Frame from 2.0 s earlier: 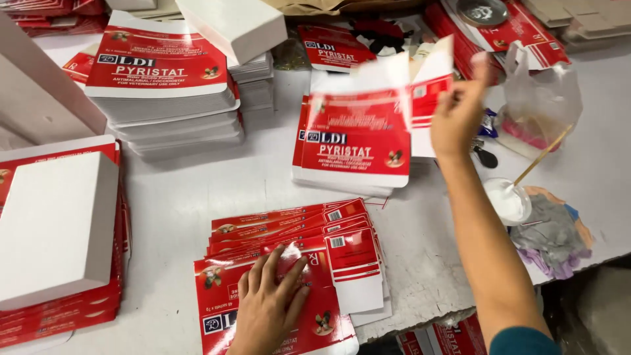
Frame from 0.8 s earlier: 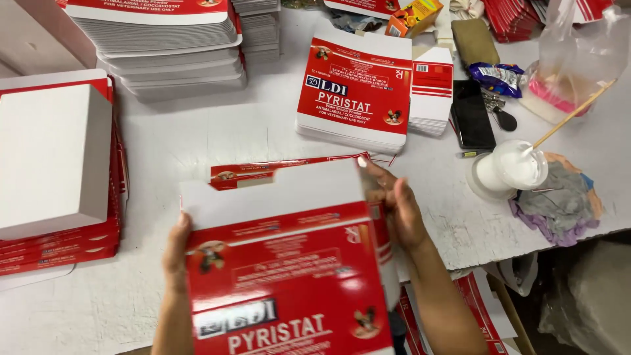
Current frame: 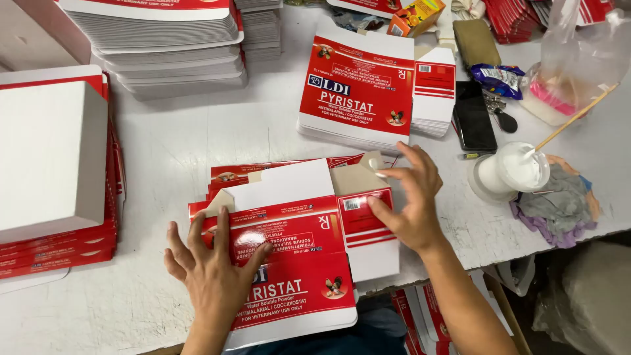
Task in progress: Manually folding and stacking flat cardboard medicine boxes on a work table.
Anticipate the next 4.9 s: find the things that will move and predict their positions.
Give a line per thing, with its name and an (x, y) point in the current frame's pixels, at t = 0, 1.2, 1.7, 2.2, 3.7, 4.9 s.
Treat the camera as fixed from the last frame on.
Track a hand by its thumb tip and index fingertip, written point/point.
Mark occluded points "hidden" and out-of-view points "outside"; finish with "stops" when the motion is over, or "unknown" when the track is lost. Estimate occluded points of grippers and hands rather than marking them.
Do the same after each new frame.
red and white Pyristat carton: (301, 251) (281, 260) (296, 271) (288, 250) (288, 251) hidden
red and white Pyristat carton: (373, 86) (373, 86) (373, 86) (373, 86) (373, 86) (277, 236)
left hand: (270, 251)/(221, 213) (209, 238)/(210, 210) (224, 228)/(226, 223) (276, 232)/(209, 194) (308, 236)/(285, 194) (265, 250)/(267, 236)
right hand: (368, 200)/(377, 169) (370, 184)/(428, 131) (369, 194)/(395, 141) (303, 207)/(288, 177) (357, 182)/(385, 143) (397, 206)/(444, 132)

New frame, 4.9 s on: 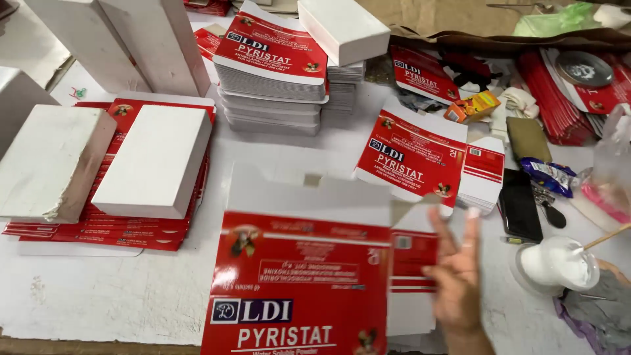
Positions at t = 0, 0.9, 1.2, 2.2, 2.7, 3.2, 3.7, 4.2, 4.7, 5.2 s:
red and white Pyristat carton: (320, 271) (341, 287) (349, 283) (343, 281) (342, 288) (348, 292) (354, 288) (353, 288) (350, 281) (387, 302)
left hand: (302, 285)/(306, 273) (278, 254)/(273, 226) (312, 272)/(283, 225) (317, 290)/(283, 228) (318, 292)/(284, 232) (320, 296)/(286, 239) (322, 294)/(289, 237) (327, 289)/(289, 235) (327, 288)/(285, 242) (336, 251)/(339, 226)
right hand: (438, 264)/(489, 207) (425, 272)/(442, 227) (428, 256)/(472, 226) (542, 266)/(569, 254) outside outside (424, 267)/(438, 229) (343, 270)/(342, 233) (372, 260)/(379, 226) (469, 254)/(506, 220)

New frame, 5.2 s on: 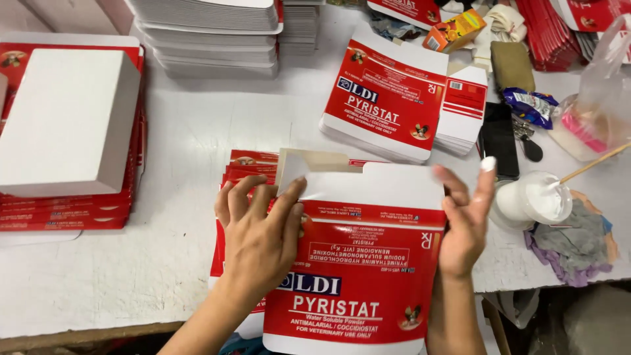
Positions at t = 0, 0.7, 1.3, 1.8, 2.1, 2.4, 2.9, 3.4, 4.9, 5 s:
red and white Pyristat carton: (355, 258) (317, 249) (347, 259) (332, 268) (315, 249) (310, 249) (312, 250) hidden hidden hidden
red and white Pyristat carton: (401, 95) (401, 95) (401, 95) (401, 95) (401, 95) (401, 95) (418, 83) (296, 235) (322, 240) (322, 242)
left hand: (295, 209)/(297, 179) (307, 227)/(264, 176) (306, 233)/(254, 175) (304, 223)/(266, 184) (310, 224)/(281, 169) (312, 242)/(338, 213) (330, 247)/(333, 216) (233, 212)/(248, 201) (289, 230)/(254, 181) (289, 230)/(255, 182)
right hand: (444, 198)/(486, 157) (342, 210)/(340, 182) (458, 200)/(478, 162) (437, 208)/(432, 173) (400, 189)/(434, 158) (436, 141)/(490, 99) (489, 84)/(560, 49) (409, 211)/(455, 154) (406, 208)/(429, 166) (402, 210)/(416, 171)

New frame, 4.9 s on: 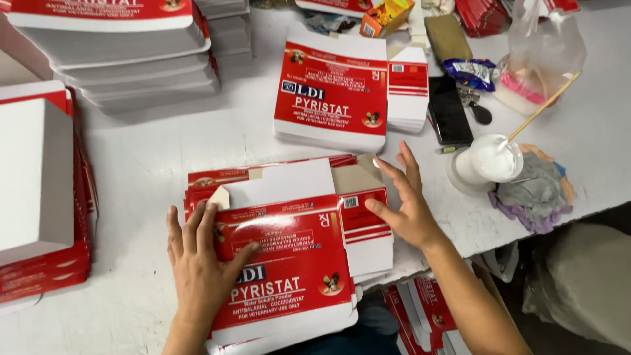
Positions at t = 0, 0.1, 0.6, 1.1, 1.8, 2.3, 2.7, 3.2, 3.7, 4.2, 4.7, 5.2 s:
red and white Pyristat carton: (294, 251) (294, 253) (290, 252) (282, 252) (277, 277) (279, 268) (290, 271) (295, 274) (281, 268) (288, 256) (288, 289) hidden
bundle of folded red cartons: (284, 242) (284, 242) (284, 242) (284, 242) (284, 242) (284, 242) (284, 242) (284, 242) (284, 242) (284, 242) (286, 269) (299, 286)
left hand: (257, 249)/(210, 208) (257, 249)/(212, 209) (256, 246)/(209, 211) (258, 243)/(212, 212) (228, 236)/(220, 197) (212, 223)/(215, 216) (279, 236)/(224, 192) (271, 242)/(217, 200) (278, 236)/(250, 187) (282, 220)/(266, 166) (282, 265)/(274, 181) (264, 318)/(272, 255)
right hand: (368, 201)/(382, 157) (366, 205)/(371, 164) (331, 213)/(329, 164) (252, 209)/(227, 192) (385, 190)/(441, 137) (323, 181)/(322, 145) (319, 227)/(304, 209) (397, 186)/(400, 144) (364, 186)/(386, 152) (519, 217)/(537, 212) (534, 213)/(581, 213) (407, 134)/(460, 81)

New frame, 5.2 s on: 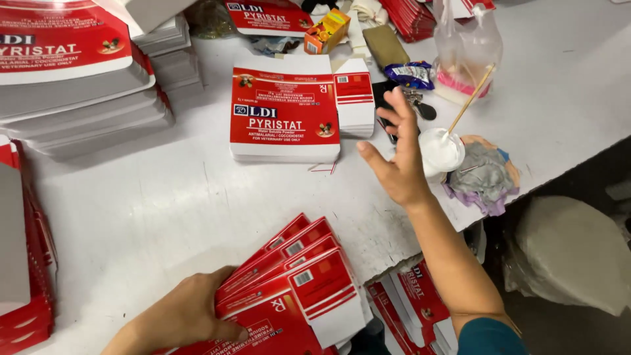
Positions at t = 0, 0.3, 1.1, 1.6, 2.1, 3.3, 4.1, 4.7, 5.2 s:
bundle of folded red cartons: (276, 306) (255, 269) (204, 205) (216, 192) (223, 199) (224, 232) (226, 238) (245, 216) (234, 198)
left hand: (244, 343)/(249, 278) (204, 316)/(208, 250) (148, 262)/(125, 188) (163, 240)/(138, 160) (170, 239)/(144, 172) (149, 308)/(94, 210) (147, 303)/(110, 220) (182, 287)/(96, 217) (174, 244)/(143, 165)
right hand: (362, 146)/(400, 92) (374, 159)/(406, 93) (295, 222)/(252, 125) (301, 210)/(272, 98) (299, 212)/(281, 118) (338, 240)/(311, 165) (339, 247)/(345, 153) (358, 217)/(398, 131) (323, 217)/(287, 117)

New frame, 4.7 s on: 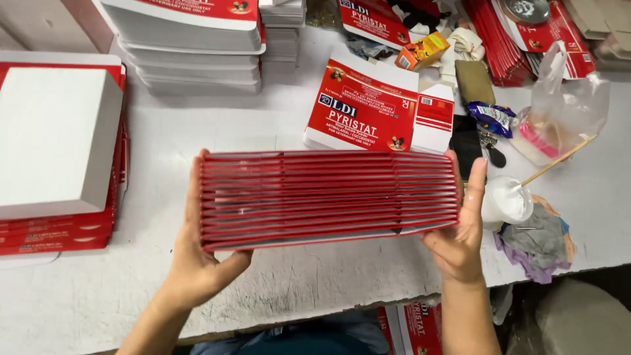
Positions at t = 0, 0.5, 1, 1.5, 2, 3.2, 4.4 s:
bundle of folded red cartons: (328, 197) (324, 177) (301, 172) (296, 192) (305, 211) (300, 195) (297, 198)
grey, purple and yellow rag: (537, 240) (537, 240) (537, 240) (537, 240) (530, 232) (394, 110) (291, 104)
left hand: (243, 246)/(191, 158) (242, 204)/(240, 123) (227, 199)/(233, 119) (229, 150)/(249, 140) (242, 117)/(260, 144) (236, 100)/(266, 130) (229, 94)/(259, 131)
right hand: (420, 230)/(485, 159) (383, 221)/(396, 116) (372, 218)/(382, 127) (340, 285)/(392, 194) (515, 253)/(566, 232) (433, 104)/(474, 68) (308, 121)/(315, 81)

